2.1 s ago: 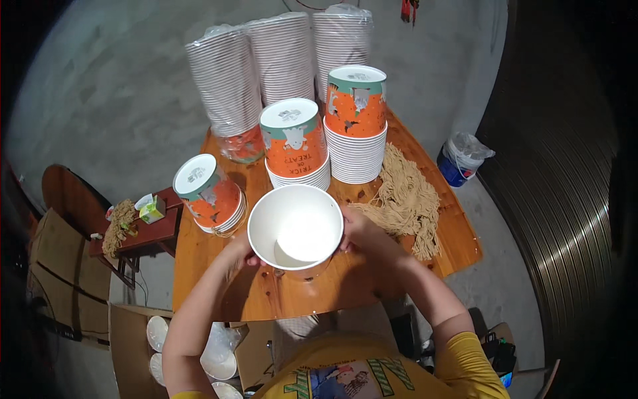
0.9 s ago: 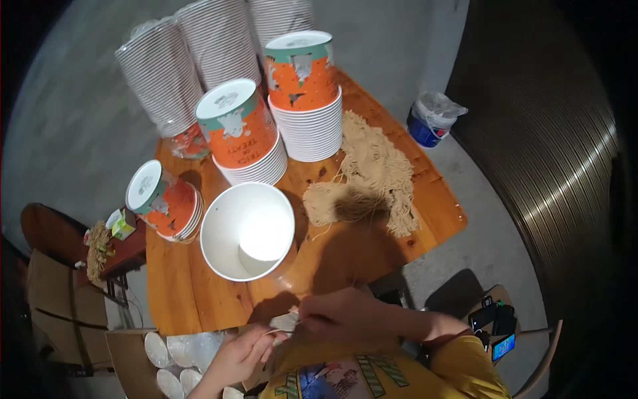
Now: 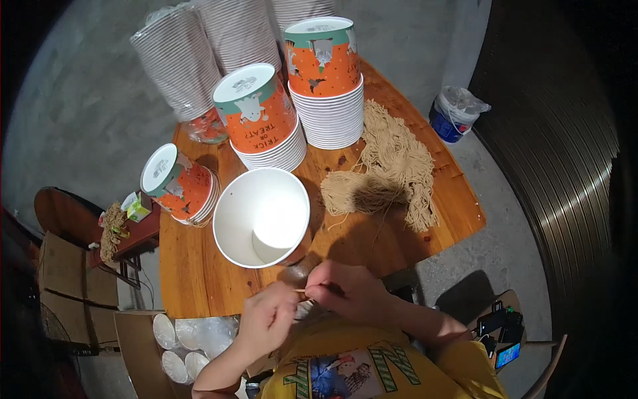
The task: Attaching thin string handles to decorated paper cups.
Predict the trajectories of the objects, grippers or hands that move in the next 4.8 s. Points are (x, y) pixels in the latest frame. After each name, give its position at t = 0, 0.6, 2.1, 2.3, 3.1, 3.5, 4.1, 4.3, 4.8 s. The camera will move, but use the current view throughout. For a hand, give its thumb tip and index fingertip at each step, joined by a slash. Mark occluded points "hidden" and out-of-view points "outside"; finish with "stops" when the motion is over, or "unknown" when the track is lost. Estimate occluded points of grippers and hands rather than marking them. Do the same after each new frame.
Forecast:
orange paper cup with white interior: (263, 219) (263, 219) (263, 219) (263, 219) (264, 211) (262, 208) (254, 210) stops
thin tan string: (302, 291) (301, 291) (306, 294) (312, 258) (304, 248) (300, 243) (305, 236) (293, 231) (305, 208)
left hand: (295, 298)/(295, 304) (289, 289)/(296, 286) (301, 301)/(296, 296) (278, 269)/(272, 262) (274, 240)/(277, 229) (287, 238)/(284, 238) (290, 220)/(295, 222) (293, 226)/(299, 226) (304, 225)/(309, 230)
right hand: (310, 295)/(314, 287) (314, 290)/(316, 288) (315, 291)/(317, 289) (314, 263)/(320, 260) (300, 252)/(308, 247) (304, 249)/(309, 244) (318, 231)/(314, 228) (302, 229)/(297, 230) (315, 207)/(313, 202)

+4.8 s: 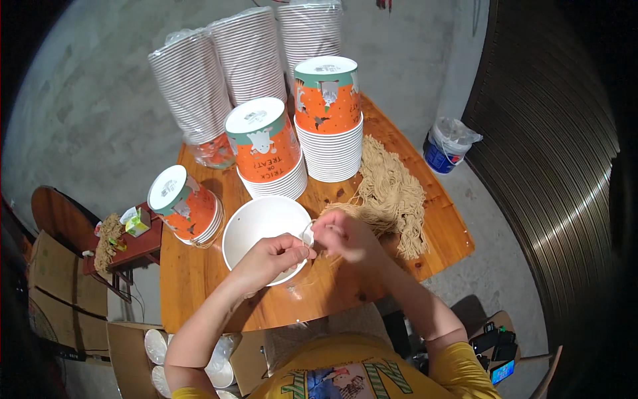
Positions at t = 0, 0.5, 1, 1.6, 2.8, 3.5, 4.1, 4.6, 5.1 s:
thin tan string: (308, 235) (309, 241) (314, 249) (307, 253) (318, 261) (313, 258) (314, 262) (312, 265) (309, 269)
left hand: (307, 250)/(310, 255) (301, 251)/(308, 250) (302, 258)/(305, 250) (303, 257)/(304, 254) (301, 262)/(309, 242) (308, 262)/(305, 257) (302, 270)/(299, 263) stops
right hand: (318, 235)/(315, 230) (298, 269)/(307, 264) (324, 248)/(322, 241) (309, 262)/(310, 255) (312, 255)/(319, 245) (311, 257)/(316, 256) (309, 262)/(314, 259) (310, 268)/(317, 264) (308, 271)/(313, 268)

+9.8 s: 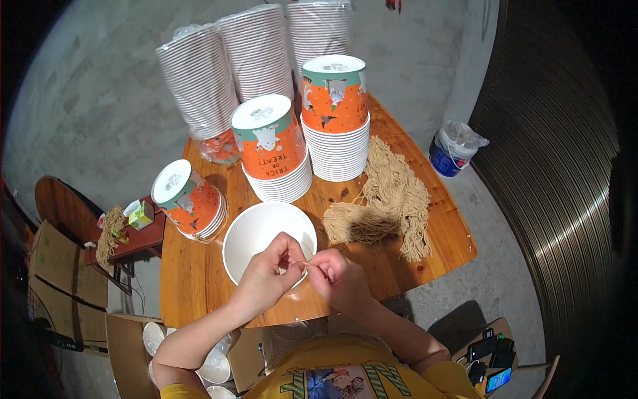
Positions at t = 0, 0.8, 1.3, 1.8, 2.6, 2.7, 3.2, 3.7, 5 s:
left hand: (302, 266)/(297, 258) (304, 262)/(296, 243) (306, 263)/(299, 244) (304, 261)/(297, 242) (306, 267)/(303, 240) (306, 267)/(302, 240) (305, 268)/(306, 243) (300, 269)/(302, 260) (301, 270)/(300, 265)
right hand: (311, 267)/(315, 262) (317, 267)/(318, 263) (319, 265)/(321, 261) (318, 263)/(319, 260) (320, 254)/(319, 256) (317, 261)/(316, 260) (317, 254)/(317, 259) (322, 259)/(323, 264) (327, 269)/(325, 275)

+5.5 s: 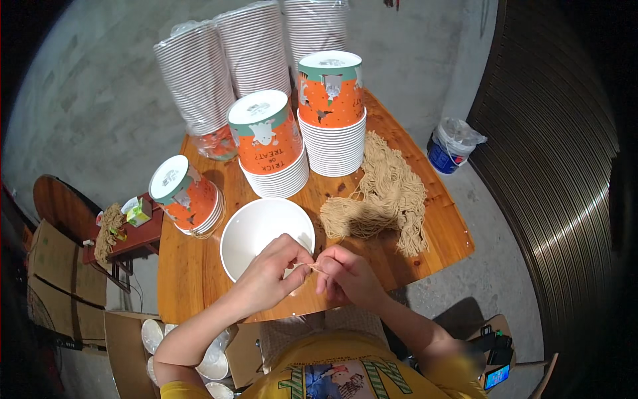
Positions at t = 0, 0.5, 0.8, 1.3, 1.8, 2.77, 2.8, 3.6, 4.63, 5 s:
orange paper cup with white interior: (267, 237) (267, 237) (267, 237) (267, 237) (267, 237) (267, 237) (267, 237) (267, 237) (274, 224) (287, 216)
thin tan string: (313, 267) (316, 263) (318, 263) (319, 265) (316, 264) (310, 272) (310, 272) (306, 276) (303, 285) (300, 288)
left hand: (304, 272)/(304, 264) (305, 270)/(302, 263) (305, 271)/(302, 264) (304, 268)/(302, 263) (305, 265)/(302, 258) (299, 271)/(302, 260) (298, 272)/(303, 261) (295, 293)/(303, 285) (298, 269)/(310, 272) (283, 261)/(298, 260)
right hand: (323, 261)/(320, 269) (318, 267)/(321, 264) (321, 264)/(323, 264) (331, 254)/(330, 262) (324, 256)/(320, 262) (311, 277)/(317, 273) (311, 278)/(317, 274) (312, 285)/(306, 295) (309, 310)/(307, 313) (309, 315)/(308, 315)

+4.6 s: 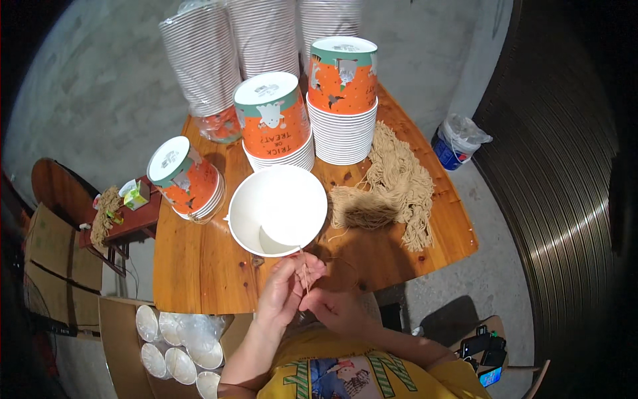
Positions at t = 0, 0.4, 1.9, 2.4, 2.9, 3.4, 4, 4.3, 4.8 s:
orange paper cup with white interior: (278, 211) (292, 203) (290, 203) (296, 222) (271, 239) stops
thin tan string: (305, 276) (301, 279) (302, 258) (305, 197) (293, 218) (286, 229) (300, 213) (320, 198) (305, 231)
left hand: (301, 259)/(313, 263) (285, 250)/(301, 250) (308, 260)/(285, 232) (250, 251)/(263, 247) (214, 221)/(224, 211) (221, 232)/(224, 221) (254, 273)/(240, 251) (320, 277)/(302, 237) (320, 251)/(315, 233)
right hand: (310, 302)/(307, 305) (310, 308)/(308, 307) (324, 238)/(317, 249) (334, 164)/(330, 178) (332, 186)/(325, 197) (317, 204)/(308, 209) (334, 201)/(322, 198) (337, 192)/(326, 186) (332, 250)/(316, 236)

